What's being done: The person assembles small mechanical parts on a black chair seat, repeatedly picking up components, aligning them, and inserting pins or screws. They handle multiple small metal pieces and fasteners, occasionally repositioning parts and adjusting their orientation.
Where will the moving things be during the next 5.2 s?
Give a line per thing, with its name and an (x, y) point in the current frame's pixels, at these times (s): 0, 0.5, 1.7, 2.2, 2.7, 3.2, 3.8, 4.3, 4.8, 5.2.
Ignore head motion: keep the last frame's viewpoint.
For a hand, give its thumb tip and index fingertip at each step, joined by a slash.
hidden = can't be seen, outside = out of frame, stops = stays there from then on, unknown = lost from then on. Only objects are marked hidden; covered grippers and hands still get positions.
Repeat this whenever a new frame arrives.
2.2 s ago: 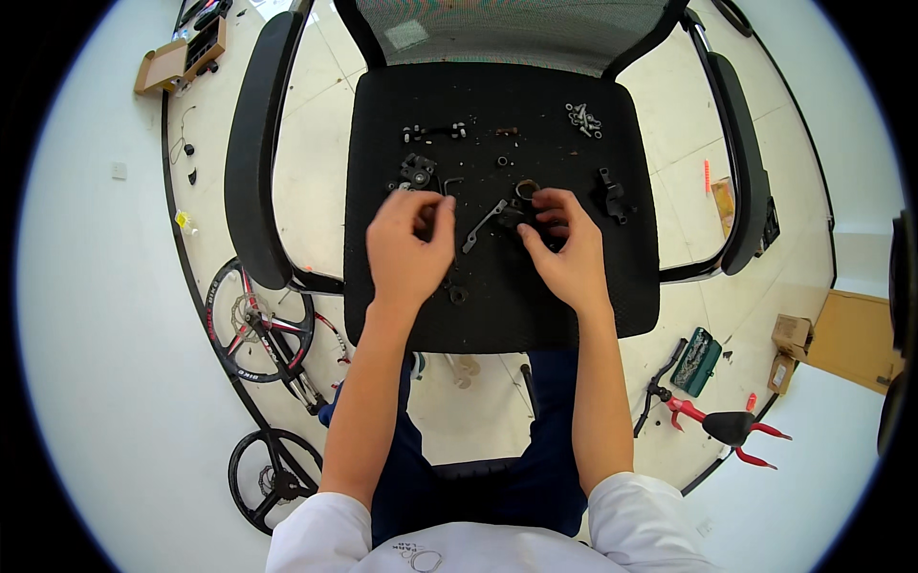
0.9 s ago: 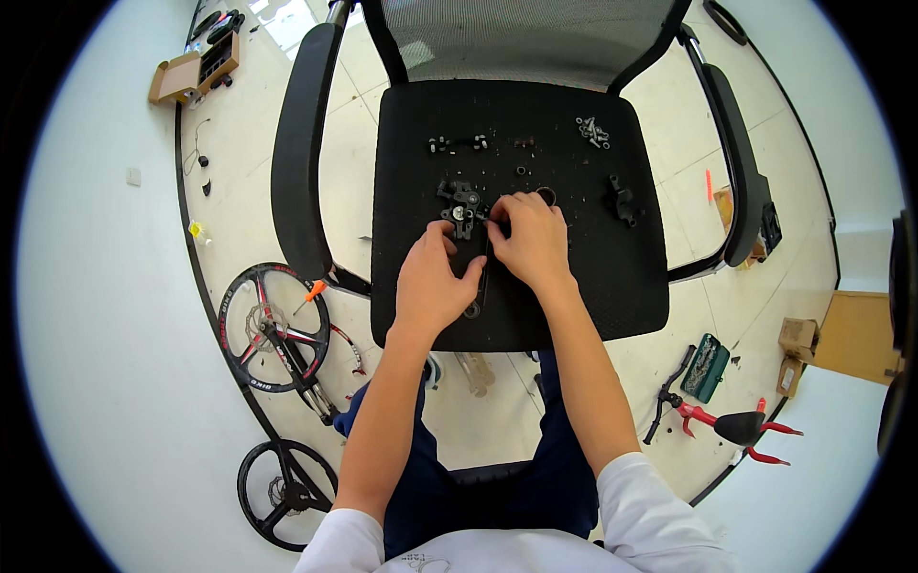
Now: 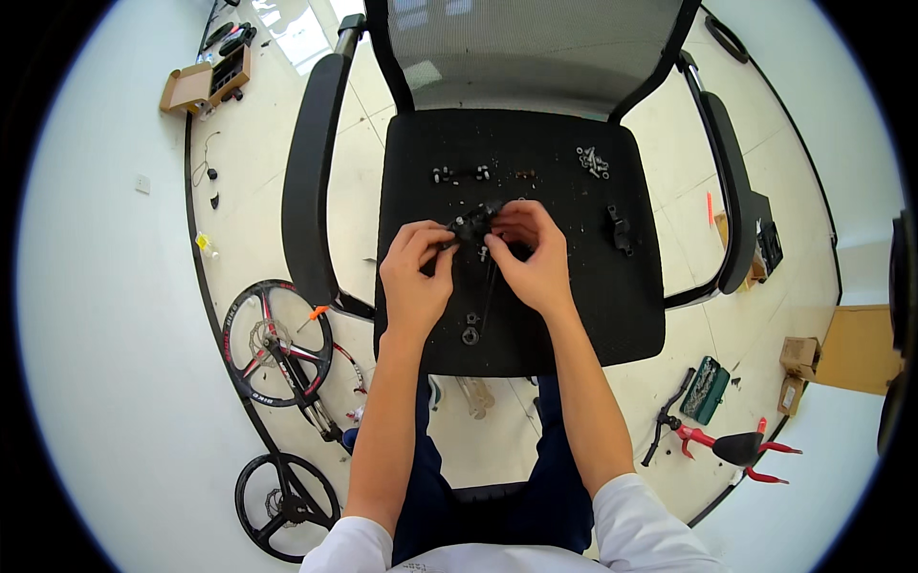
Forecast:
black brake caliper body: (472, 226) (484, 227) (492, 227) (479, 245) stops
black mounting bracket with silver bolts: (460, 175) (460, 175) (460, 175) (460, 175) (440, 208) (456, 270) (462, 271) (470, 273) (464, 294) (471, 288)
black L-shaped hex key: (486, 279) (486, 279) (486, 279) (486, 279) (486, 279) (482, 303) (489, 248) (488, 257) (488, 296) (513, 277)
left hand: (448, 246)/(447, 234) (467, 257)/(446, 215) (471, 251)/(468, 233) (443, 225)/(429, 217) (443, 191)/(442, 195) (443, 243)/(468, 262) (462, 251)/(470, 270) (476, 261)/(483, 272) (466, 293)/(470, 309) (468, 286)/(472, 300)
right hand: (490, 233)/(498, 208) (512, 233)/(509, 207) (520, 230)/(522, 208) (529, 226)/(528, 214) (523, 247)/(526, 229) (484, 278)/(499, 285) (498, 253)/(495, 270) (488, 264)/(491, 265) (500, 300)/(506, 282) (559, 242)/(545, 231)

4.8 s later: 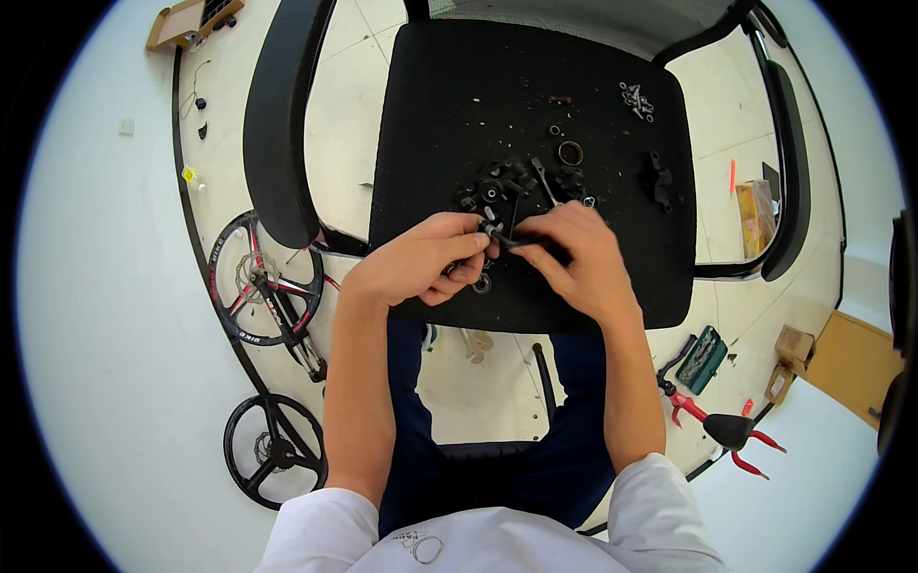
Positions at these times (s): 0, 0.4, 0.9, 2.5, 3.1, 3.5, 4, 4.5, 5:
black mounting bracket with silver bolts: (483, 236) (491, 229) (466, 175) (462, 175) (467, 185) (473, 200) (491, 203) (486, 205) (474, 189)
black L-shaped hex key: (516, 244) (551, 224) (509, 178) (510, 211) (506, 219) (564, 205) (581, 192) (576, 201) (550, 185)
left hand: (485, 235)/(488, 255) (488, 227)/(490, 243) (473, 170)/(481, 189) (452, 148)/(479, 159) (461, 159)/(485, 174) (477, 170)/(500, 184) (497, 185)/(508, 189) (493, 184)/(510, 197) (486, 169)/(490, 187)
right hand: (525, 247)/(533, 226) (604, 188)/(587, 173) (516, 229)/(509, 223) (511, 215)/(534, 256) (498, 227)/(510, 256) (576, 190)/(548, 205) (586, 183)/(564, 178) (572, 197)/(554, 190) (606, 174)/(545, 171)

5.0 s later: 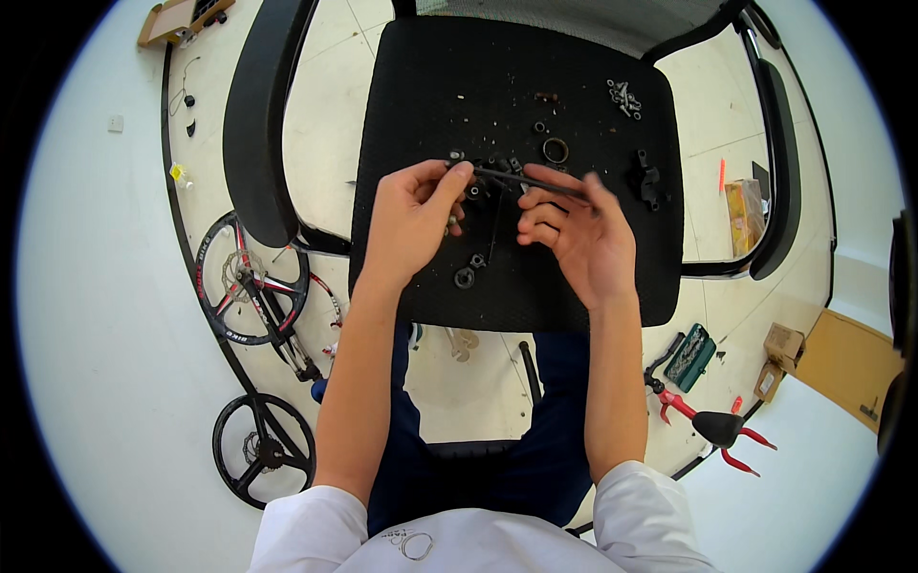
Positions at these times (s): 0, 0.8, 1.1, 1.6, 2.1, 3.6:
black mounting bracket with silver bolts: (458, 186) (500, 193) (492, 197) (491, 187) (486, 193) (498, 191)
black L-shaped hex key: (534, 182) (527, 211) (519, 212) (518, 193) (525, 200) (540, 203)
left hand: (469, 166)/(474, 184) (486, 202)/(490, 199) (480, 201)/(483, 195) (487, 190)/(489, 190) stops
right hand: (592, 172)/(530, 168) (522, 211)/(532, 212) (511, 210)/(511, 205) (517, 197)/(516, 193) (522, 200)/(526, 194) (522, 194)/(525, 187)

